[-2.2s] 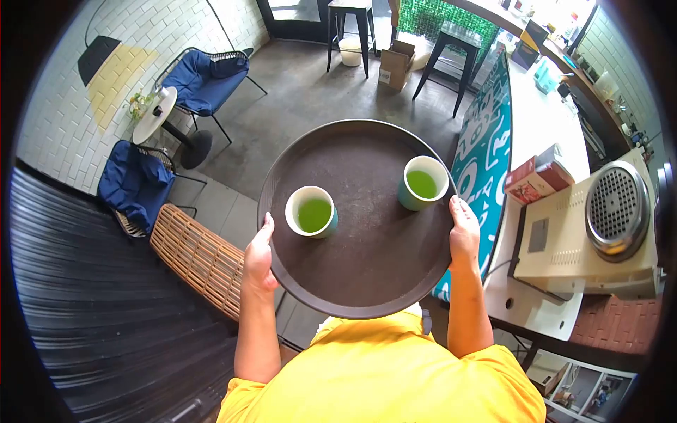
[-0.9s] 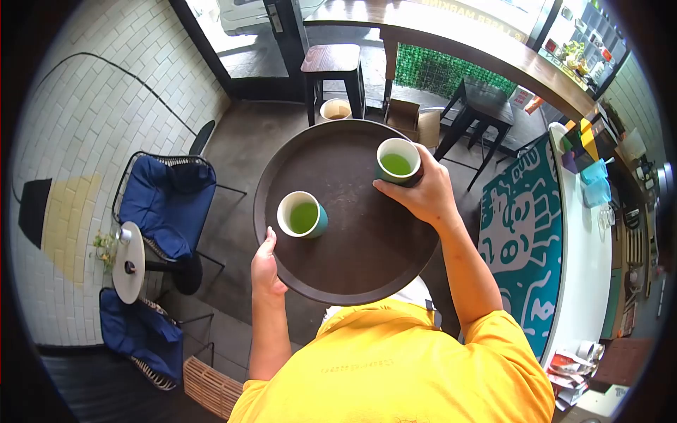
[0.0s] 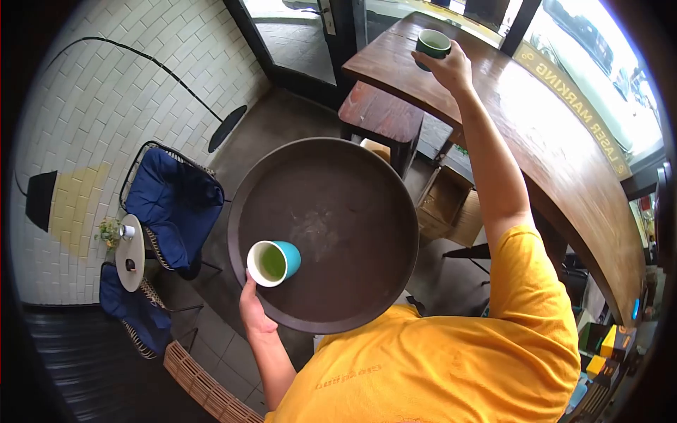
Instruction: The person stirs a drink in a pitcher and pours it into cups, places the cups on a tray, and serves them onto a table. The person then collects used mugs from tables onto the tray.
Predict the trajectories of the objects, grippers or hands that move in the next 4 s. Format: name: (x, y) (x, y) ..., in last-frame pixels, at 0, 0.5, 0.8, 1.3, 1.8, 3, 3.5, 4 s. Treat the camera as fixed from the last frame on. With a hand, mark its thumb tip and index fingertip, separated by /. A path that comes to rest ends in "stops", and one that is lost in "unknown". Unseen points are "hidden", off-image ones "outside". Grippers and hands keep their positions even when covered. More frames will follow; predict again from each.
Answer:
round dark brown tray: (323, 235) (313, 229) (311, 226) (317, 213) (343, 207) (386, 199) (401, 191) (396, 189)
teal paper cup of green drink: (432, 50) (414, 37) stops
teal paper cup of green drink: (273, 262) (270, 260) (270, 256) (282, 220) (307, 198) (546, 116) (553, 123) (557, 123)
left hand: (251, 272)/(267, 261) (246, 269)/(259, 259) (245, 263)/(258, 254) (249, 232)/(265, 229) (273, 201)/(294, 201) (332, 186)/(336, 194) (343, 176)/(345, 193) (332, 183)/(338, 190)
right hand: (415, 54)/(440, 45) (399, 42)/(424, 37) (399, 40)/(426, 36) (338, 155)/(340, 117) (298, 223)/(307, 179) (537, 117)/(553, 116) (543, 124)/(557, 122) (557, 129)/(581, 139)

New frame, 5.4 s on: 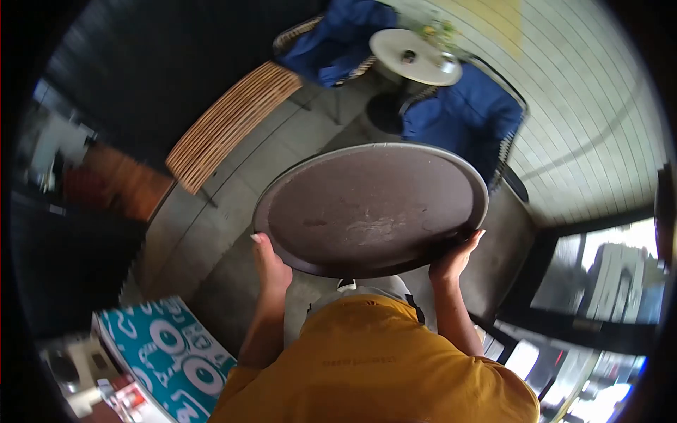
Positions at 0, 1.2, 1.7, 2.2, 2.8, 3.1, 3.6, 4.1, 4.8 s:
round dark brown tray: (370, 210) (111, 241) (87, 244) (70, 267) (63, 303) (63, 319) (67, 324) (69, 347) (89, 390)
left hand: (251, 234)/(269, 211) (102, 302)/(111, 297) (83, 292)/(94, 290) (65, 300)/(72, 299) (67, 326)/(74, 329) (60, 329)/(70, 337) (63, 339)/(71, 344) (70, 367)/(76, 368) (78, 390)/(85, 394)
right hand: (481, 229)/(464, 215) (126, 175)/(128, 172) (79, 191)/(82, 202) (59, 223)/(65, 229) (46, 271)/(51, 273) (47, 290)/(51, 290) (52, 299)/(57, 302) (53, 315)/(55, 318) (75, 370)/(79, 372)

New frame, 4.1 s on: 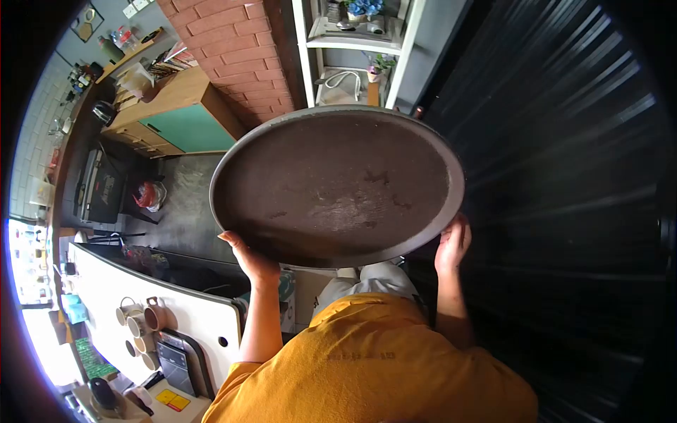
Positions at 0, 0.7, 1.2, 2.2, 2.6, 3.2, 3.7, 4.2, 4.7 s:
round dark brown tray: (336, 186) (215, 134) (149, 153) (172, 102) (180, 95) (176, 90) stops
left hand: (219, 237)/(238, 210) (150, 200)/(163, 182) (114, 207)/(132, 199) (142, 111)/(145, 119) (152, 97)/(157, 101) (148, 90)/(154, 96) (112, 102)/(115, 103) (81, 174)/(84, 174) (65, 238)/(68, 237)
right hand: (461, 221)/(450, 210) (297, 100)/(291, 109) (176, 92)/(173, 105) (189, 87)/(192, 84) (193, 87)/(199, 83) (186, 90)/(197, 85) (148, 105)/(151, 106) (140, 119)/(143, 120) (106, 172)/(114, 176)

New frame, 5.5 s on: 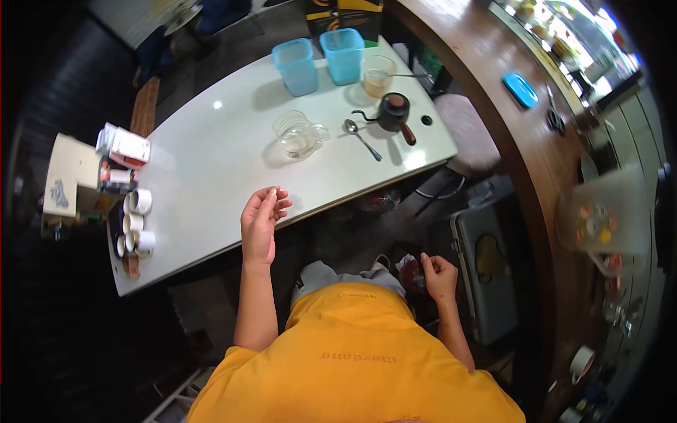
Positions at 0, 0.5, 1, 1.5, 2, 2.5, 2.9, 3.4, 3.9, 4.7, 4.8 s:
white mug with gold handle: (141, 242) (141, 242) (141, 242) (141, 242) (141, 242) (140, 242) (161, 222) (208, 203) (196, 209) (155, 248) (155, 248)
left hand: (270, 193)/(277, 191) (215, 247)/(222, 241) (152, 243)/(157, 240) (141, 225)/(146, 222) (146, 246)/(144, 253) (140, 240)/(144, 243) (157, 234)/(160, 235) (198, 224)/(201, 212) (176, 212)/(184, 229) (142, 254)/(149, 265) (142, 255)/(149, 267)
right hand: (423, 255)/(425, 265) (353, 217)/(351, 212) (237, 225)/(239, 212) (210, 222)/(211, 213) (203, 203)/(204, 195) (215, 200)/(218, 192) (210, 206)/(213, 196) (207, 221)/(202, 186) (196, 221)/(188, 189) (154, 256)/(146, 238) (153, 257)/(147, 239)

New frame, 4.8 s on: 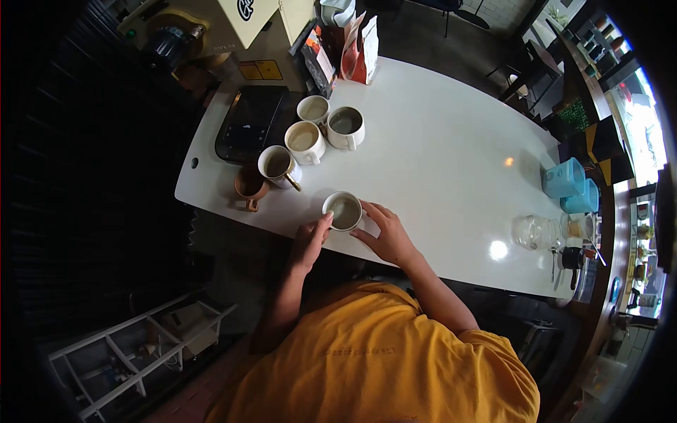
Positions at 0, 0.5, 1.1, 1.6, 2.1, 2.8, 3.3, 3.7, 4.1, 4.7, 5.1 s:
round dark brown tray: hidden hidden hidden hidden outside outside outside outside (213, 373) (129, 273) (102, 200)
white mug with gold handle: (343, 211) (335, 197) (318, 185) stops
left hand: (328, 213)/(326, 235) (321, 201)/(317, 226) (302, 199)/(314, 205) (276, 224)/(302, 230) (301, 339)/(320, 329) outside outside outside (221, 414)/(223, 404) (120, 322)/(125, 310) (81, 230)/(90, 224)
right hand: (354, 232)/(358, 201) (345, 219)/(350, 188) (337, 204)/(347, 180) (365, 212)/(365, 206) (359, 257)/(353, 255) (305, 407)/(297, 402) (300, 421)/(299, 411) (274, 406)/(275, 401) (217, 336)/(215, 333) (139, 231)/(150, 238) (120, 177)/(126, 181)

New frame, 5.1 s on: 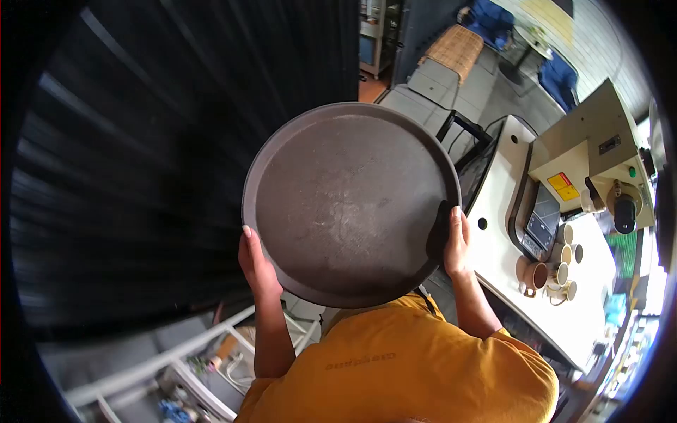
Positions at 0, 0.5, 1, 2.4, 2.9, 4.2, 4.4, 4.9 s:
round dark brown tray: (351, 205) (424, 92) (490, 95) (523, 50) (551, 56) (545, 33) (537, 33) (530, 35)
left hand: (243, 231)/(259, 220) (357, 62)/(355, 63) (468, 48)/(467, 49) (504, 27)/(507, 32) (532, 35)/(533, 40) (531, 20)/(529, 26) (528, 18)/(526, 22) (528, 19)/(525, 22)
right hand: (451, 210)/(439, 213) (478, 137)/(483, 139) (493, 137)/(509, 145) (536, 58)/(539, 61) (566, 75)/(569, 77) (562, 46)/(561, 47) (557, 44)/(556, 45) (539, 44)/(539, 48)

